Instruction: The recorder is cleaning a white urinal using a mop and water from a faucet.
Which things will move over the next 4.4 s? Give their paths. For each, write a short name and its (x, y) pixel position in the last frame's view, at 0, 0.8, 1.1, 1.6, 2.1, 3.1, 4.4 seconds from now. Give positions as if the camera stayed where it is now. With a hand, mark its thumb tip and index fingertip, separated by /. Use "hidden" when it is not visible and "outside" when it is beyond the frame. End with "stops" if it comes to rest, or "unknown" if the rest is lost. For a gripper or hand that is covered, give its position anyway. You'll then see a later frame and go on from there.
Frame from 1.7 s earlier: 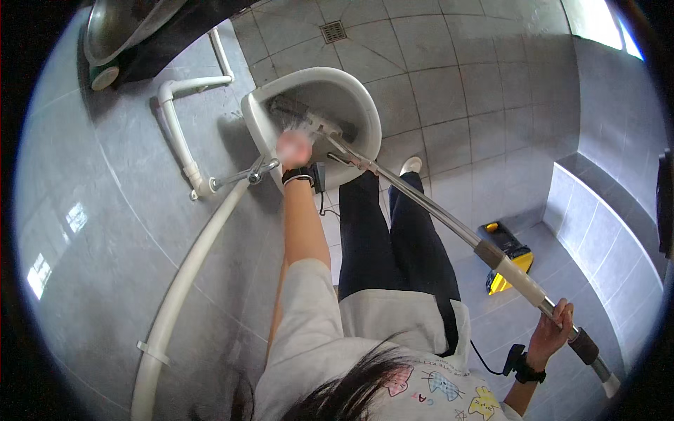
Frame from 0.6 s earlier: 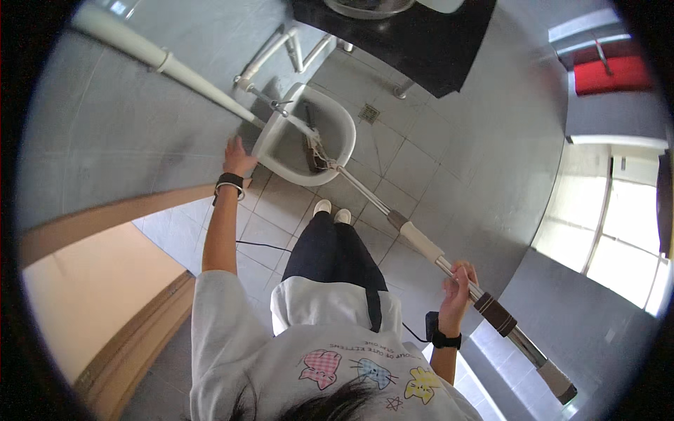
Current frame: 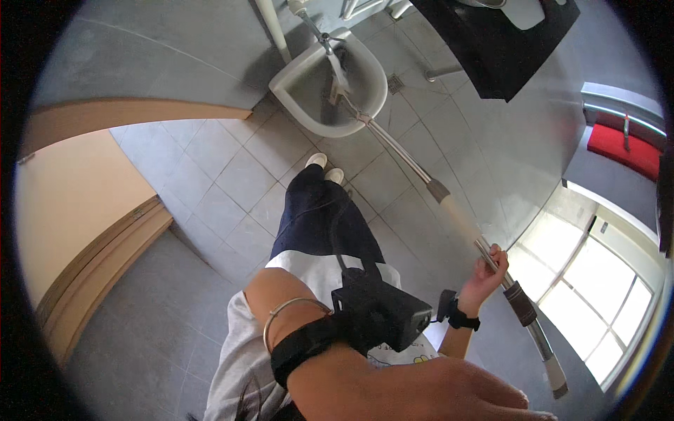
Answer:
sponge mop with metal pole: (413, 164) (415, 165) (406, 160) (413, 159) (424, 173) (418, 173) (411, 169)
right hand: (505, 255)/(495, 263) (501, 265)/(491, 271) (499, 259)/(490, 265) (494, 259)/(484, 263) (454, 275)/(455, 263) (475, 22)/(456, 18) (389, 95)/(385, 94)

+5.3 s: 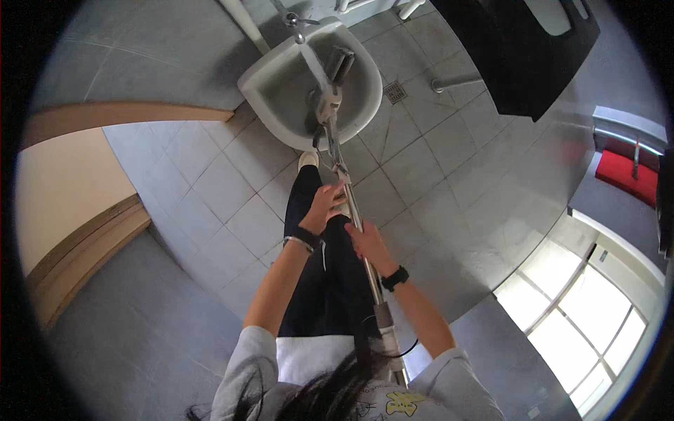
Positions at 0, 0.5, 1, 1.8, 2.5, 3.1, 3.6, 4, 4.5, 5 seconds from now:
sponge mop with metal pole: (357, 223) (349, 220) (350, 223) (342, 228) (343, 230) (348, 229) (343, 230) (340, 230) (344, 229) (351, 223)
left hand: (342, 193)/(342, 190) (346, 178)/(347, 196) (339, 179)/(345, 194) (331, 191)/(341, 206) (335, 193)/(342, 208) (346, 193)/(347, 211) (339, 193)/(342, 210) (331, 197)/(338, 212) (338, 192)/(342, 209) (353, 189)/(349, 203)
right hand: (347, 225)/(355, 232) (345, 244)/(347, 247) (348, 246)/(357, 245) (342, 258)/(350, 258) (342, 259)/(351, 260) (345, 258)/(352, 260) (342, 257)/(350, 258) (340, 259)/(348, 260) (344, 255)/(350, 256) (347, 252)/(348, 254)

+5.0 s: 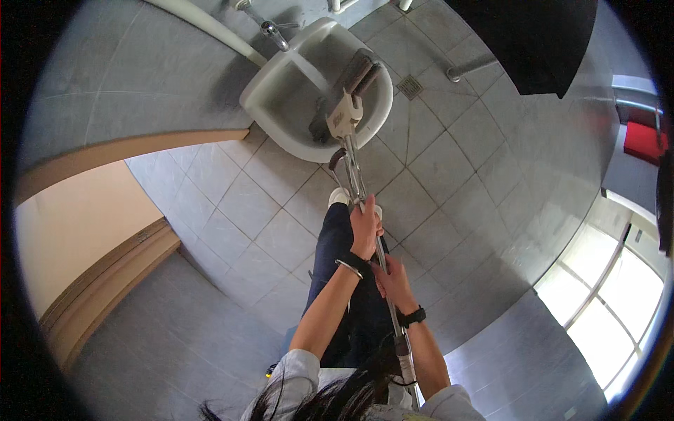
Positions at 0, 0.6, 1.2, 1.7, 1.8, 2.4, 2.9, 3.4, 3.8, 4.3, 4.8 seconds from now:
sponge mop with metal pole: (375, 234) (361, 227) (365, 226) (370, 230) (367, 230) (381, 237) (372, 233) (369, 257) (381, 275) stops
left hand: (373, 197)/(371, 212) (352, 188)/(359, 206) (348, 184)/(361, 199) (351, 180)/(361, 194) (349, 184)/(360, 195) (369, 202)/(377, 204) (365, 195)/(368, 204) (367, 209)/(360, 210) (375, 237)/(361, 234) (378, 232)/(374, 231) (362, 235)/(386, 242)
right hand: (372, 265)/(374, 267) (364, 260)/(373, 255) (368, 256)/(377, 255) (431, 184)/(427, 173) (420, 101)/(419, 91) (318, 59)/(321, 50) (375, 295)/(384, 294) (373, 322)/(380, 329) (384, 340)/(383, 347) (343, 172)/(351, 148) (319, 164)/(336, 170)

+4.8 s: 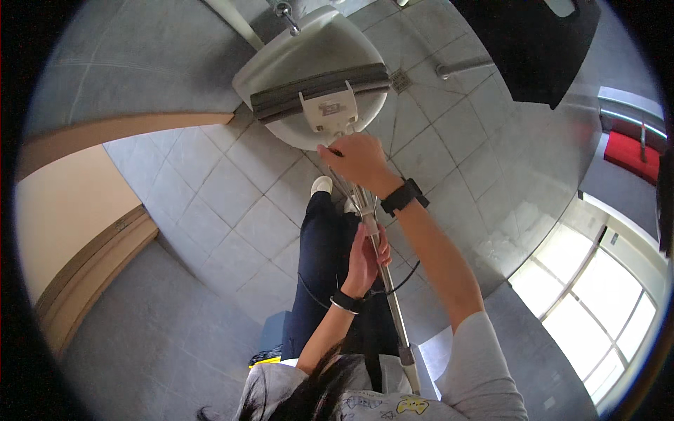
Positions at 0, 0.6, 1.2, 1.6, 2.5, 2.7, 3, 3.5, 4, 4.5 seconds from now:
sponge mop with metal pole: (382, 263) (358, 261) (357, 271) (355, 270) (355, 263) (359, 265) (358, 260) (359, 262) (359, 262) (367, 263)
left hand: (359, 225)/(382, 232) (294, 168)/(276, 160) (326, 138)/(330, 124) (326, 139)/(335, 130) (319, 136)/(333, 121) (319, 136)/(332, 120) (318, 133)/(331, 116) (316, 128)/(331, 114) (318, 126)/(333, 111) (359, 256)/(365, 253)
right hand: (321, 152)/(335, 159) (325, 150)/(329, 164) (336, 157)/(343, 176) (336, 157)/(342, 172) (336, 192)/(343, 211) (342, 202)/(349, 221) (344, 223)/(354, 241) (354, 258)/(360, 267) (349, 273)/(366, 283) (356, 232)/(369, 238)

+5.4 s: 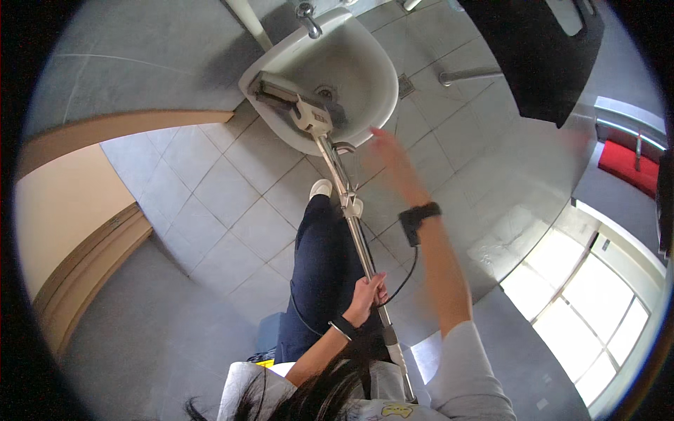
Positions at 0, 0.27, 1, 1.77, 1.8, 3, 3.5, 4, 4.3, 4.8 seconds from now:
sponge mop with metal pole: (360, 244) (369, 243) (379, 236) (372, 229) (370, 229) (368, 244) (359, 242) (362, 235) stops
chrome faucet handle: (305, 12) (305, 12) (322, 4) (313, 12) stops
left hand: (387, 274)/(382, 287) (388, 269)/(389, 276) (396, 264)/(391, 258) (367, 195)/(372, 203) (367, 198)/(371, 206) (371, 215)/(368, 223) (359, 208)/(355, 221) (360, 200)/(356, 212) stops
right hand: (374, 143)/(377, 128) (385, 40)/(389, 21) (351, 20)/(334, 1) (382, 281)/(391, 289) (381, 281)/(391, 290) (371, 295)/(376, 303) (370, 298)/(377, 303) (371, 291)/(378, 295) stops

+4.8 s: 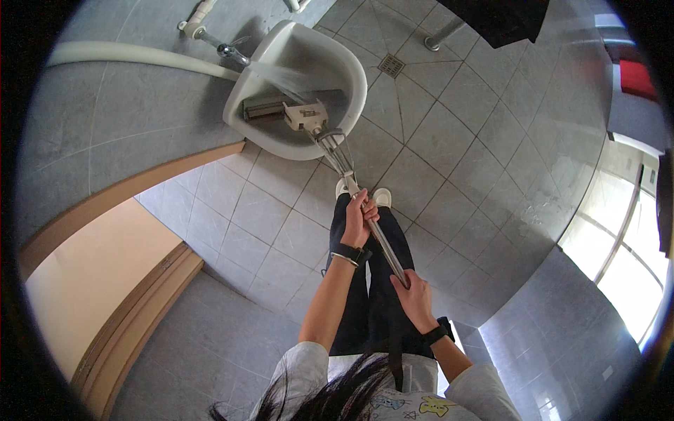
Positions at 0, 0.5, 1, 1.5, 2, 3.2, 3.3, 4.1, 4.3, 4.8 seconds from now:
sponge mop with metal pole: (373, 223) (364, 228) (370, 235) (372, 233) (374, 237) (377, 231) (377, 231) (375, 223) (371, 224) (368, 219)
left hand: (363, 190)/(363, 202) (358, 195)/(355, 204) (365, 204)/(363, 210) (363, 202)/(356, 204) (372, 207)/(367, 210) (370, 204)/(364, 204) (371, 203)/(364, 203) (371, 189)/(365, 194) (365, 192)/(360, 193) (234, 43)/(229, 16)
right hand: (395, 278)/(404, 281) (384, 282)/(394, 286) (391, 289)/(395, 302) (390, 277)/(389, 298) (390, 287)/(392, 304) (394, 282)/(396, 301) (394, 280)/(396, 299) (391, 265)/(392, 286) (388, 267)/(390, 287) (389, 270)/(392, 290)

